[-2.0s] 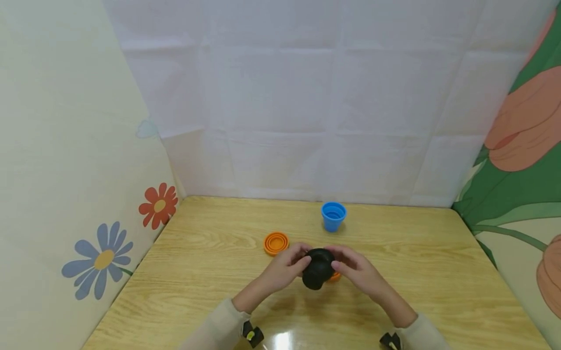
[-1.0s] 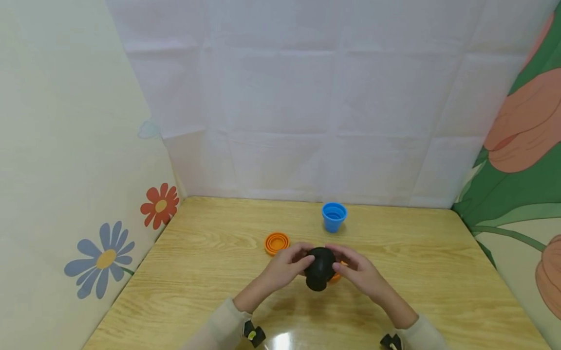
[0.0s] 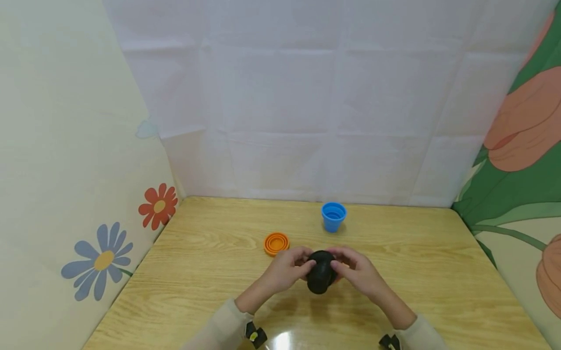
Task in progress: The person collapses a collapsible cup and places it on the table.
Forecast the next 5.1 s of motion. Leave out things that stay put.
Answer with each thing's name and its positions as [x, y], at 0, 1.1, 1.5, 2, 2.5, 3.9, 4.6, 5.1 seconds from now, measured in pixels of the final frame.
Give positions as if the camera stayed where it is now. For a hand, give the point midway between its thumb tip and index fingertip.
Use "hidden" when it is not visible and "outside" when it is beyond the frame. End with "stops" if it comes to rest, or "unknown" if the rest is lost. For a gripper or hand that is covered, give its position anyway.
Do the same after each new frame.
right hand: [310, 255] [310, 256] [313, 253] [313, 254] [312, 256] [308, 269] [310, 262] [312, 256]

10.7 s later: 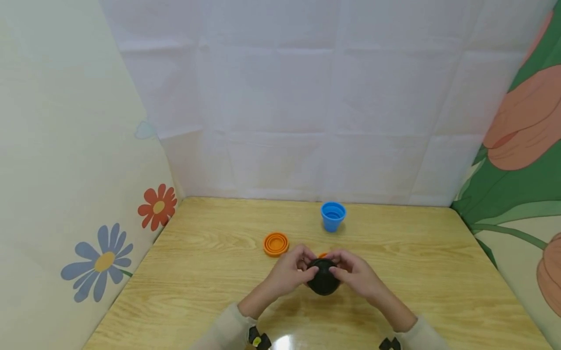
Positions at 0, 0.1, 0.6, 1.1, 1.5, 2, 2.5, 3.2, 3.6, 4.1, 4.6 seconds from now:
black collapsible cup: [323, 277] [324, 277] [323, 274] [323, 270] [324, 270] [321, 260] [325, 256] [331, 260] [335, 263] [343, 258] [354, 250]
left hand: [299, 263] [299, 263] [297, 259] [297, 253] [299, 257] [297, 252] [301, 260] [307, 268] [313, 275] [319, 269] [325, 239]
right hand: [309, 261] [309, 261] [309, 257] [309, 252] [310, 253] [315, 250] [316, 249] [318, 247] [320, 250] [328, 247] [343, 241]

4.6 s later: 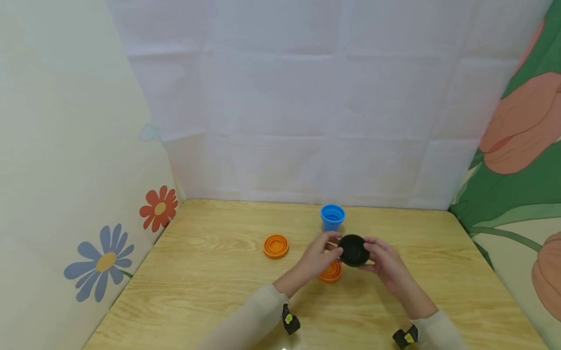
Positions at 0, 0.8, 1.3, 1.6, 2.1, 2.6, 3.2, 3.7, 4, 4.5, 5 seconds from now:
black collapsible cup: [353, 251] [369, 252] [375, 255] [376, 257] stops
left hand: [324, 241] [338, 244] [343, 248] [344, 251] [348, 253] [346, 249] [324, 230] [307, 216] stops
right hand: [342, 242] [354, 241] [358, 245] [361, 248] [364, 250] [365, 242] [345, 221] [330, 211] [323, 212] [319, 214] [316, 216]

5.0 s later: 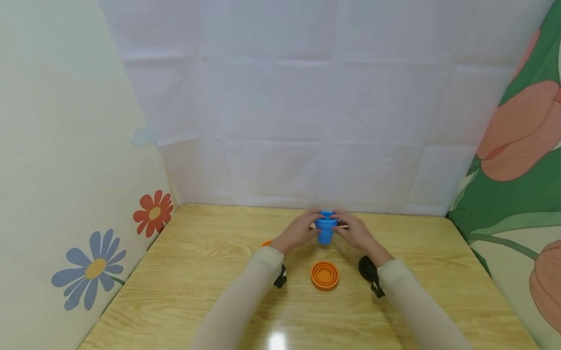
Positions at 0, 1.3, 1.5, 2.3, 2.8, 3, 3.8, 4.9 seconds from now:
blue collapsible cup: [326, 227] [324, 261] [322, 262] [321, 262] [324, 268] [321, 264] [317, 269] [318, 269]
left hand: [305, 222] [301, 248] [298, 250] [296, 251] [298, 257] [294, 255] stops
right hand: [313, 221] [309, 249] [308, 250] stops

